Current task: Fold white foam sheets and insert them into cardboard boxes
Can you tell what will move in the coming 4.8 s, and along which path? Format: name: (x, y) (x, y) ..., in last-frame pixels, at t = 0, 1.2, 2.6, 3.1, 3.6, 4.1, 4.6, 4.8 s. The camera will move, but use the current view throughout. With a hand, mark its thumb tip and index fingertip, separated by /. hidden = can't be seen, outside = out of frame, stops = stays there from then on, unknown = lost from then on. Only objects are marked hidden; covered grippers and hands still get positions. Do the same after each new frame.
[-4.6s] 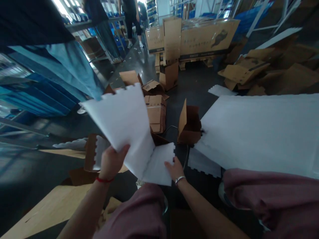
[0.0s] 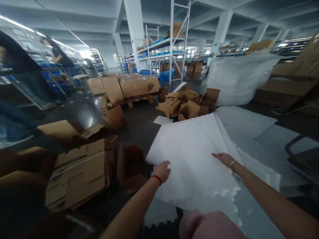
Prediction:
brown cardboard box: (132, 167) (132, 167) (117, 183) (112, 176) (77, 225) stops
white notched foam sheet: (207, 154) (210, 152) hidden hidden outside (96, 184) (98, 189) (98, 190)
left hand: (168, 170)/(169, 163) (179, 167)/(178, 160) unknown
right hand: (211, 152)/(215, 155) (209, 141)/(216, 141) (105, 177)/(109, 171) (121, 191)/(121, 186) (134, 174)/(136, 167) (131, 173)/(135, 169) (127, 173)/(131, 169) (122, 175)/(125, 170)

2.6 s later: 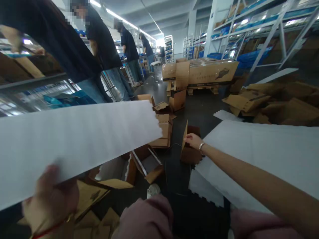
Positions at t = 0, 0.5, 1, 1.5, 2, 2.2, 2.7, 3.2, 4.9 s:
brown cardboard box: (191, 145) (182, 140) (179, 150) (179, 150) (179, 150) (179, 150) (179, 150) (174, 141) hidden
white notched foam sheet: hidden hidden (150, 123) (179, 137) (179, 142) (176, 142) (176, 145) (176, 146) hidden
right hand: (186, 136)/(188, 134) (185, 153)/(184, 150) (207, 146)/(205, 142) (200, 145)/(202, 144) (199, 142)/(201, 141) (191, 143)/(193, 141) (185, 147)/(187, 145) (182, 150)/(189, 143) unknown

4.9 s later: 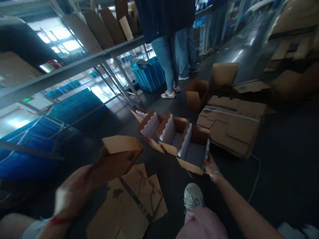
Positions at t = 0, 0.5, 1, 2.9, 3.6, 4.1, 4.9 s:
brown cardboard box: hidden hidden outside outside (247, 190) (231, 183) (215, 176)
white notched foam sheet: hidden hidden hidden outside (270, 162) (228, 119) (280, 179)

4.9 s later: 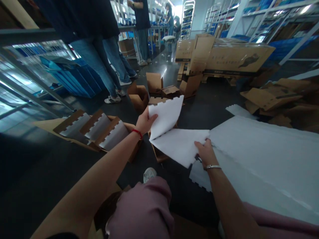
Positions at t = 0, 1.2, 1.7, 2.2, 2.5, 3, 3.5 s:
brown cardboard box: (160, 153) (160, 153) (160, 153) (160, 153) (160, 153) (180, 152) (173, 147)
white notched foam sheet: (169, 133) (164, 131) (163, 137) (175, 146) (176, 151) (178, 148) (169, 142)
left hand: (157, 115)/(154, 108) (149, 116)/(149, 112) (155, 119)/(155, 115) (162, 143)/(161, 143) (166, 148)/(165, 146) (166, 144)/(173, 139) (157, 143)/(163, 132)

